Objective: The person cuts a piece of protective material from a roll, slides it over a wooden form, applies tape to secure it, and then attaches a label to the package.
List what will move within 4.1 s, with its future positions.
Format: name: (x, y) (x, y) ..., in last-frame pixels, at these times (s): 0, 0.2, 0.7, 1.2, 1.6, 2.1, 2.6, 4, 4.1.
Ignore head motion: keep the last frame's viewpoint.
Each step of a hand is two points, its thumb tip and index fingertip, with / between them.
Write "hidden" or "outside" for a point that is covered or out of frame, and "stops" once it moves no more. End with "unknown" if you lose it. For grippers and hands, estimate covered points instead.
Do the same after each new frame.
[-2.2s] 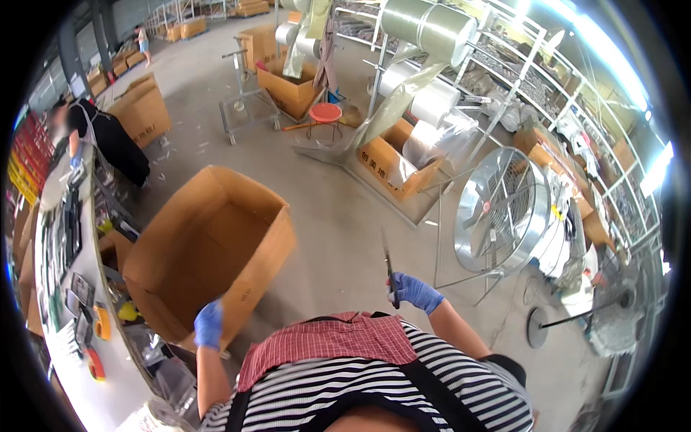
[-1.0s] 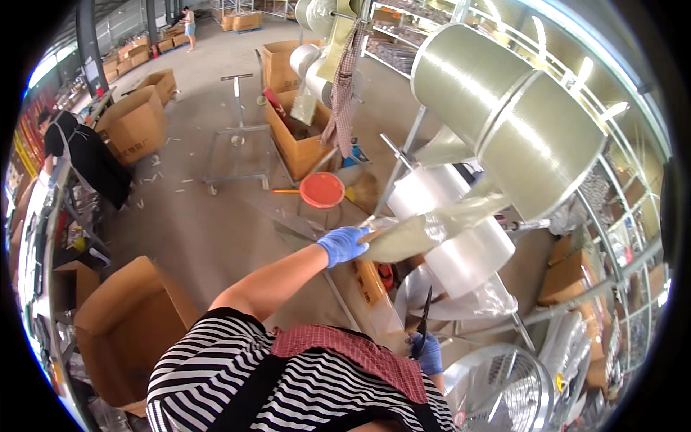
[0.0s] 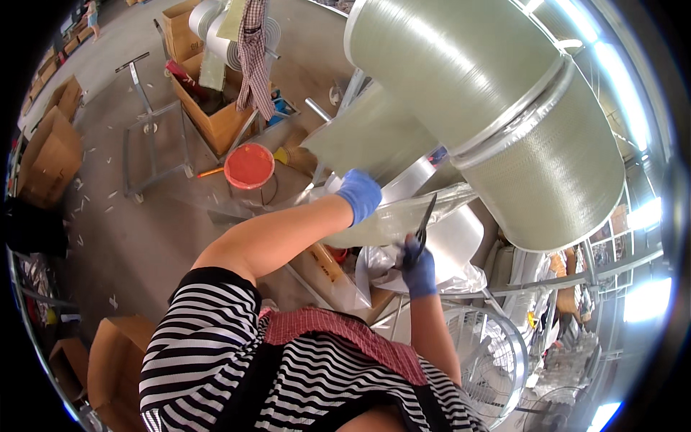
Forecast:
black scissors: (422, 230) (414, 199) (391, 182) (311, 268) (341, 281) (403, 218) (376, 187) outside outside
grey-green protective sleeve: (369, 138) (353, 162) (312, 216) (316, 202) (312, 223) (305, 211) (269, 199) hidden hidden
large roll of grey-green sleeve material: (453, 65) (455, 62) (451, 57) (458, 64) (479, 87) (479, 87) (479, 87) hidden hidden
left hand: (362, 204)/(364, 201) (329, 251)/(330, 249) (239, 326)/(236, 325) (364, 159)/(337, 122) (358, 186)/(353, 185) (348, 175)/(352, 184) (347, 190)/(342, 192) unknown
right hand: (411, 235)/(404, 244) (411, 192)/(402, 202) (381, 171)/(382, 173) (294, 265)/(297, 267) (336, 282)/(334, 289) (401, 229)/(400, 225) (372, 201)/(388, 205) outside outside

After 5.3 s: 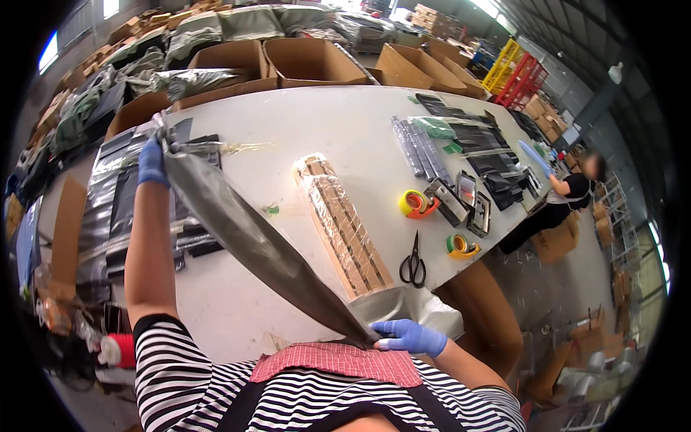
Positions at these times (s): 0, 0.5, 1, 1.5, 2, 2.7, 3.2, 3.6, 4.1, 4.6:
grey-green protective sleeve: (259, 240) (273, 209) (275, 235) (277, 241) (279, 230) (265, 210) (277, 220) (292, 198) (328, 213) (360, 209)
plastic-wrapped wooden slat bundle: (343, 227) (343, 227) (343, 227) (343, 227) (343, 227) (335, 254) (375, 293) (378, 327) (390, 345) (386, 338)
left hand: (157, 126)/(169, 129) (287, 241)/(293, 232) (285, 298)/(295, 264) (303, 321)/(302, 290) (294, 300)/(293, 294) (284, 286)/(285, 281) (295, 297)/(298, 285) (323, 278)/(326, 276) (327, 267)/(324, 264) (320, 275)/(317, 254)
right hand: (377, 346)/(366, 332) (275, 256)/(281, 252) (336, 316)/(353, 299) (321, 307)/(323, 308) (319, 301)/(331, 306) (336, 250)/(356, 230) (412, 310)/(393, 313) (433, 350)/(397, 342) (427, 355)/(399, 355) (422, 346)/(398, 350)

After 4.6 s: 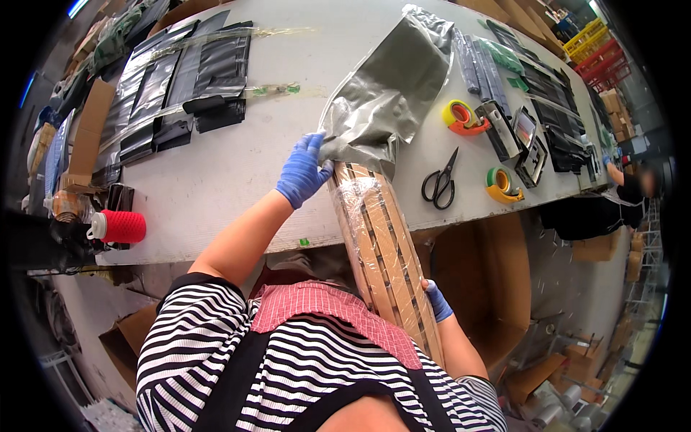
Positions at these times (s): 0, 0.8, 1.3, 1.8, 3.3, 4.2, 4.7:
grey-green protective sleeve: (387, 92) (374, 87) (384, 95) (395, 91) (391, 112) (410, 111) (341, 81)
left hand: (324, 161)/(326, 135) (344, 194)/(331, 194) (319, 194)/(306, 193) (375, 157)/(370, 155) (331, 191)/(329, 188) (408, 120)/(412, 108) (339, 94)/(346, 82)
right hand: (423, 282)/(397, 278) (421, 276)/(396, 268) (409, 270)/(384, 261) (406, 270)/(379, 258) (410, 267)/(382, 253) (406, 276)/(382, 255) (403, 271)/(382, 250)

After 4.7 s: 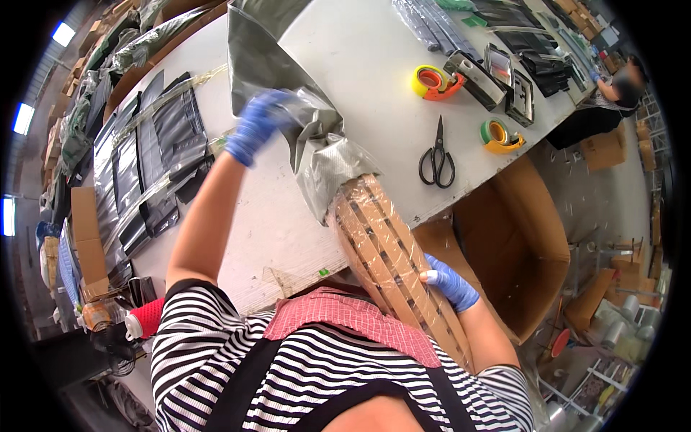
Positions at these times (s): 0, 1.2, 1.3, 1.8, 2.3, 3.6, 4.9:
grey-green protective sleeve: (292, 103) (321, 108) (319, 129) (284, 86) (311, 137) (324, 134) (356, 40)
plastic-wrapped wooden slat bundle: (393, 259) (398, 249) (405, 259) (335, 205) (361, 262) hidden hidden
left hand: (295, 117)/(297, 100) (333, 216)/(329, 219) (344, 238)/(339, 239) (291, 182)/(290, 185) (330, 276)/(334, 268) (318, 244)/(312, 237) (444, 79)/(447, 73)
right hand: (425, 276)/(399, 256) (428, 248)/(404, 236) (426, 238)/(404, 227) (352, 143)/(350, 141) (392, 255)/(384, 247) (404, 206)/(406, 208) (506, 72)/(506, 70)

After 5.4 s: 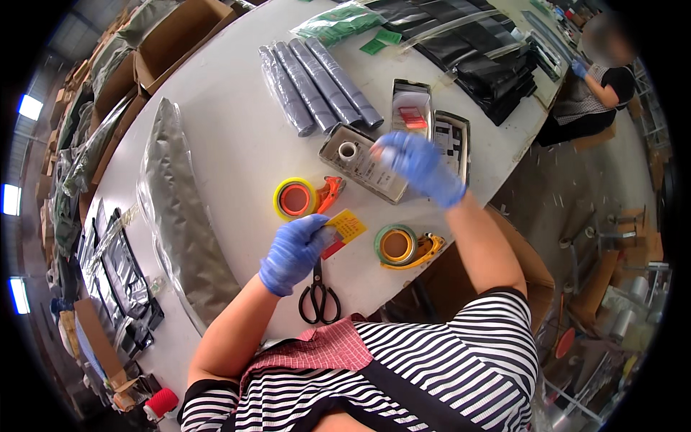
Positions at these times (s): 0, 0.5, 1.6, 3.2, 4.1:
grey-green protective sleeve: (184, 216) (184, 216) (184, 216) (218, 319) (177, 315)
yellow and red label card: (341, 231) (279, 255) (267, 325) hidden hidden
left hand: (330, 236)/(330, 222) (271, 258)/(278, 252) (201, 356)/(196, 332) (241, 364)/(252, 358) (214, 351)/(222, 348)
right hand: (384, 165)/(383, 160) (419, 139)/(426, 131) (269, 334)/(264, 321) (319, 355)/(302, 348) (271, 304)/(269, 300)

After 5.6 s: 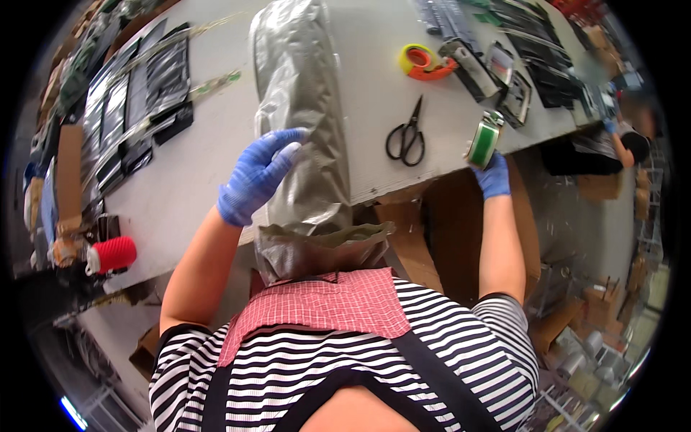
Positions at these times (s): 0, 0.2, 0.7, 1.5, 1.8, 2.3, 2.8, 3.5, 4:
grey-green protective sleeve: (302, 130) (302, 130) (302, 130) (310, 147) (321, 145) (342, 141) (344, 147) stops
yellow dispenser with green tape: (485, 141) (466, 178) (423, 266) (407, 220) (403, 210) (360, 244) (454, 204) (358, 273) (371, 265)
left hand: (300, 151)/(311, 140) (373, 164)/(384, 193) (300, 269)/(298, 275) (312, 236)/(323, 239) (319, 239)/(319, 227) (372, 199)/(403, 186) (365, 206)/(399, 195) (356, 201)/(396, 185) (357, 202)/(393, 183)
right hand: (489, 143)/(479, 138) (471, 182)/(480, 152) (444, 281)/(449, 238) (341, 243)/(342, 221) (353, 230)/(354, 203) (357, 245)/(360, 237) (479, 207)/(455, 194) (392, 267)/(378, 249) (407, 252)/(382, 238)

